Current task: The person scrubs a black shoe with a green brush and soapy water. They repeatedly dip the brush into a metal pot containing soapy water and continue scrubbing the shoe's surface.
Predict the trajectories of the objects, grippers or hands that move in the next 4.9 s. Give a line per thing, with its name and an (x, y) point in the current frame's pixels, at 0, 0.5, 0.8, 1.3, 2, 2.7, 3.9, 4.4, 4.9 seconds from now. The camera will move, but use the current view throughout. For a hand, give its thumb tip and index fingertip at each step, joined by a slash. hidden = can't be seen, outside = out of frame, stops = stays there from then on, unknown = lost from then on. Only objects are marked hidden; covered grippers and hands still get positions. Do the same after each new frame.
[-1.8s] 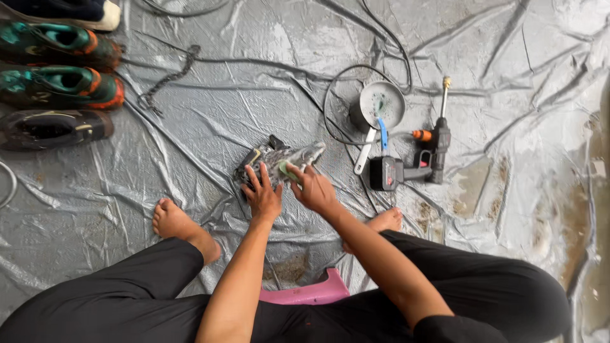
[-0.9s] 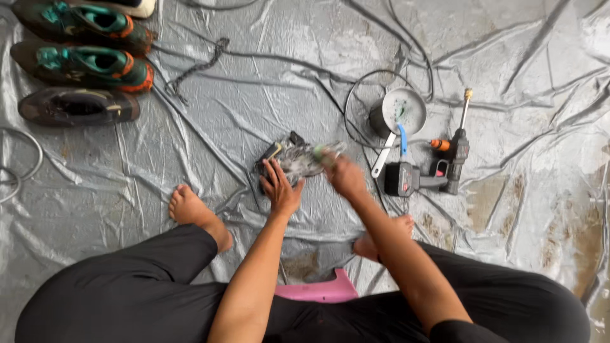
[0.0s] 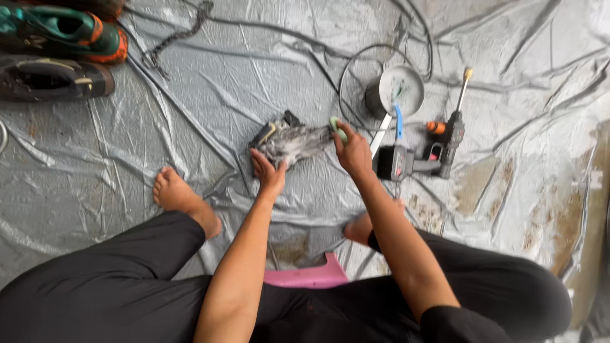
soapy black shoe: (290, 142) (293, 138) (291, 142) (296, 143) (293, 145) (296, 149) (280, 120) (280, 119) (282, 125)
green scrub brush: (338, 130) (343, 124) (336, 127) (391, 98) (320, 130) (319, 138) (297, 113) (306, 105) (285, 115)
left hand: (285, 162)/(254, 150) (285, 158)/(252, 146) (286, 160)/(252, 149) (285, 149)/(257, 151) (284, 159)/(264, 141) (281, 154)/(269, 140) (287, 129)/(268, 112) (288, 129)/(272, 121) (287, 129)/(271, 123)
right hand: (333, 136)/(337, 124) (337, 130)/(341, 120) (331, 136)/(334, 125) (384, 98)/(390, 92) (310, 137)/(313, 128) (316, 147)/(319, 135) (296, 121)/(294, 109) (305, 113)/(303, 100) (282, 121)/(279, 110)

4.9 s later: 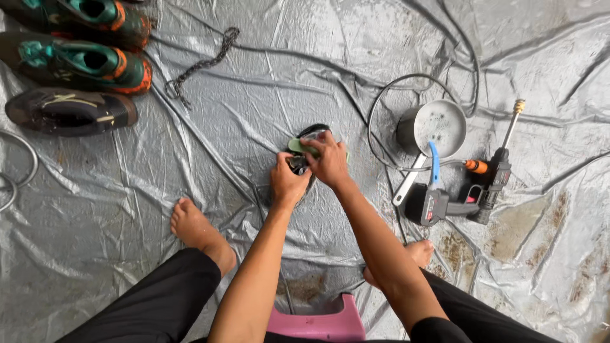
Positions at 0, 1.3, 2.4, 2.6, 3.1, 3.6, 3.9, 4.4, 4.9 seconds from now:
green scrub brush: (307, 148) (341, 133) (331, 152) (330, 138) (326, 159) (327, 168) (335, 137) (332, 156) (322, 174)
right hand: (304, 154)/(301, 142) (338, 138)/(340, 129) (325, 157)/(331, 150) (326, 144)/(332, 137) (321, 163)/(327, 158) (323, 170)/(330, 164) (331, 141)/(338, 135) (324, 160)/(328, 157) (319, 177)/(323, 174)

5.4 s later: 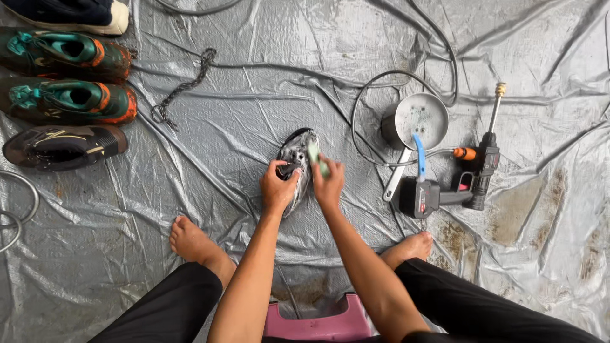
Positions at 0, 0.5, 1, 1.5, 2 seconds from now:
green scrub brush: (318, 159) (312, 133) (323, 126) (322, 142) (423, 126)
left hand: (299, 172)/(287, 165) (298, 170)/(287, 165) (299, 170)/(287, 164) (297, 171)/(284, 162) (325, 171)/(300, 135)
right hand: (314, 164)/(319, 159) (308, 138)/(313, 131) (319, 130)/(324, 125) (321, 145)/(324, 140) (414, 133)/(429, 121)

